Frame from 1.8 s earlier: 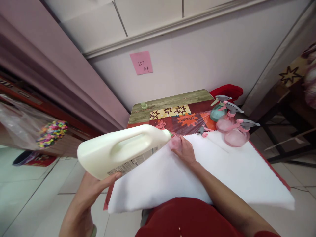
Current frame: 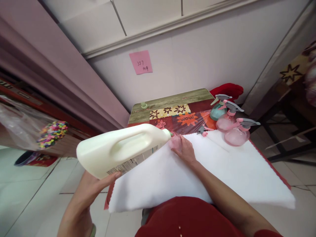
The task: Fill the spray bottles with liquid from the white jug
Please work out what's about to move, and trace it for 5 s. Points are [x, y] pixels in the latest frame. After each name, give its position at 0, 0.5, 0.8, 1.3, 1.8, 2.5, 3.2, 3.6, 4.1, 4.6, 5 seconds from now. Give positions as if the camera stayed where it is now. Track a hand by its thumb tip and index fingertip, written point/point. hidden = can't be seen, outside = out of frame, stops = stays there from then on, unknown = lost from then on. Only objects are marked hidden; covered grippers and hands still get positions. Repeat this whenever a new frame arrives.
left hand: [120, 168]/[118, 150] [120, 169]/[118, 151] [120, 168]/[118, 151] [121, 168]/[116, 147] [120, 168]/[115, 148] [120, 168]/[116, 148] [119, 169]/[112, 146] [119, 168]/[112, 145] [120, 168]/[113, 145] [119, 166]/[112, 145] [120, 167]/[115, 147]

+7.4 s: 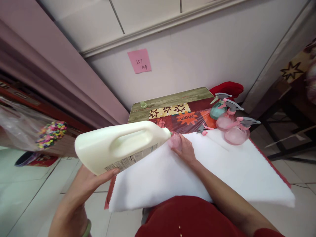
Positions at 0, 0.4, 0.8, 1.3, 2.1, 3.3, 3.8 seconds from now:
large white plastic jug: [117, 146] [117, 145] [117, 145] [117, 145] [117, 145] [117, 143] [118, 139]
left hand: [118, 166]/[112, 142] [118, 165]/[113, 141] [118, 165]/[114, 143] [119, 165]/[115, 142] [119, 165]/[116, 143] [119, 162]/[114, 139] [117, 158]/[114, 137]

